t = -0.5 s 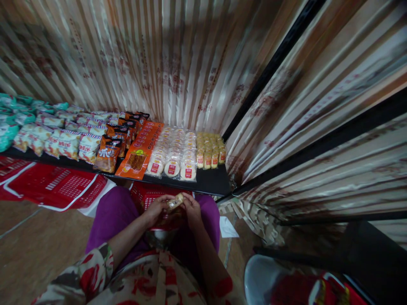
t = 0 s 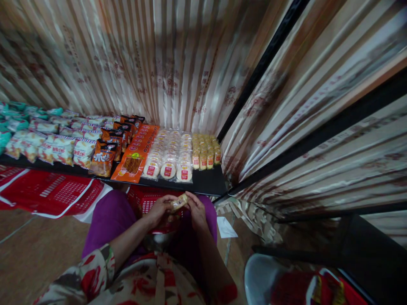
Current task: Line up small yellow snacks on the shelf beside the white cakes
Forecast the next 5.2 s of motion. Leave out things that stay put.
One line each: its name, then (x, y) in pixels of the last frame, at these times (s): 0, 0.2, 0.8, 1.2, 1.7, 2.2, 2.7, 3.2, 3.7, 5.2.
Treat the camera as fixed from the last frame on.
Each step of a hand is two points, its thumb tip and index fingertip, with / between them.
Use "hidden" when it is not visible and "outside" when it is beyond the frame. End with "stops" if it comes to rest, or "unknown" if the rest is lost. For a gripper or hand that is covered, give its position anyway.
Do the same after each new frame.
small yellow snack packet with red label: (179, 202) (182, 201) (188, 201) (194, 197) (200, 196) (202, 195) (204, 194) (203, 194) (204, 192) (213, 176)
left hand: (173, 209)/(177, 201) (176, 208)/(179, 200) (183, 200)/(186, 195) (191, 196)/(192, 192) (199, 192)/(198, 191) (198, 188)/(200, 192) (199, 187)/(202, 190) (196, 189)/(197, 187) (196, 196)/(196, 191) (213, 182)/(214, 182)
right hand: (187, 198)/(186, 193) (190, 197)/(188, 193) (197, 197)/(194, 195) (201, 196)/(196, 197) (206, 196)/(202, 200) (209, 198)/(205, 202) (215, 198)/(210, 203) (213, 199)/(211, 198) (213, 189)/(212, 189) unknown

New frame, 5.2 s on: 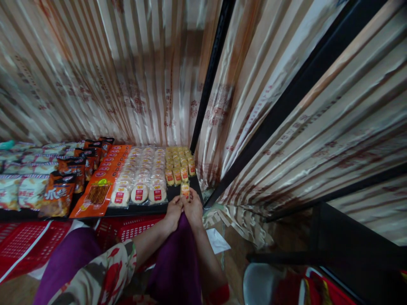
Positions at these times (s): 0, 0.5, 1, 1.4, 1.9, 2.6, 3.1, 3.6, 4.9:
small yellow snack packet with red label: (185, 191) (189, 187) (193, 183) (194, 179) (193, 173) stops
left hand: (185, 198)/(186, 197) (187, 197)/(189, 193) (181, 195)/(186, 188) (188, 192)/(188, 182) stops

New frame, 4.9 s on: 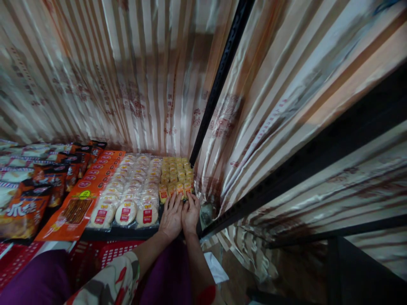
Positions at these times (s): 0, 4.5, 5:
right hand: (189, 204)/(186, 193) (116, 261)/(118, 253) (113, 271)/(112, 280)

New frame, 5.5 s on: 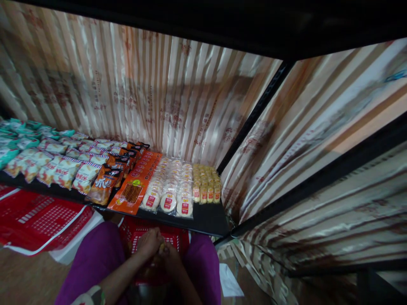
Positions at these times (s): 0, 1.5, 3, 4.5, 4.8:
small yellow snack packet with red label: (163, 249) (183, 231) (197, 232) (206, 234) (207, 233)
left hand: (160, 237)/(160, 240) (179, 218)/(176, 221) (193, 226)/(187, 226) (203, 238)/(201, 237) (204, 238)/(202, 235)

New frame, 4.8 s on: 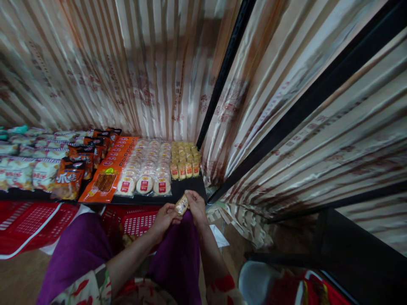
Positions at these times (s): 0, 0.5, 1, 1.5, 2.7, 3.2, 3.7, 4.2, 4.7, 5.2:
small yellow snack packet with red label: (182, 205) (182, 204) (180, 204) (182, 204) (185, 195) (185, 195) (186, 193) (189, 192) (191, 190) (192, 188)
left hand: (179, 211)/(177, 208) (179, 207)/(176, 206) (173, 205)/(173, 201) (178, 206)/(176, 202) (182, 206)/(180, 202) (182, 204)/(180, 202) (182, 203)/(178, 199) (183, 200)/(180, 197) (185, 202)/(186, 192) (188, 200)/(189, 193)
right hand: (186, 191)/(185, 194) (188, 192)/(187, 191) (187, 193)/(185, 191) (187, 192)/(186, 192) (186, 198)/(189, 193) (185, 199)/(189, 194) (186, 195)/(191, 192) (188, 195)/(192, 194) (190, 192)/(195, 192) (190, 191)/(196, 190)

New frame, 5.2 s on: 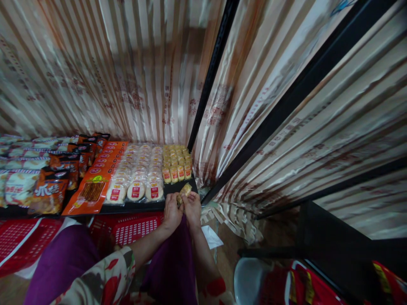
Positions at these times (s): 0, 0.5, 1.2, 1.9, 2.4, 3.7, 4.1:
small yellow snack packet with red label: (185, 191) (182, 193) (181, 191) (185, 188) (187, 183) (189, 176) (190, 176)
left hand: (181, 203)/(182, 197) (178, 201)/(180, 195) (177, 196)/(182, 192) (180, 194)/(182, 189) (184, 187)/(184, 185) (186, 181)/(187, 179) (188, 181)/(188, 179)

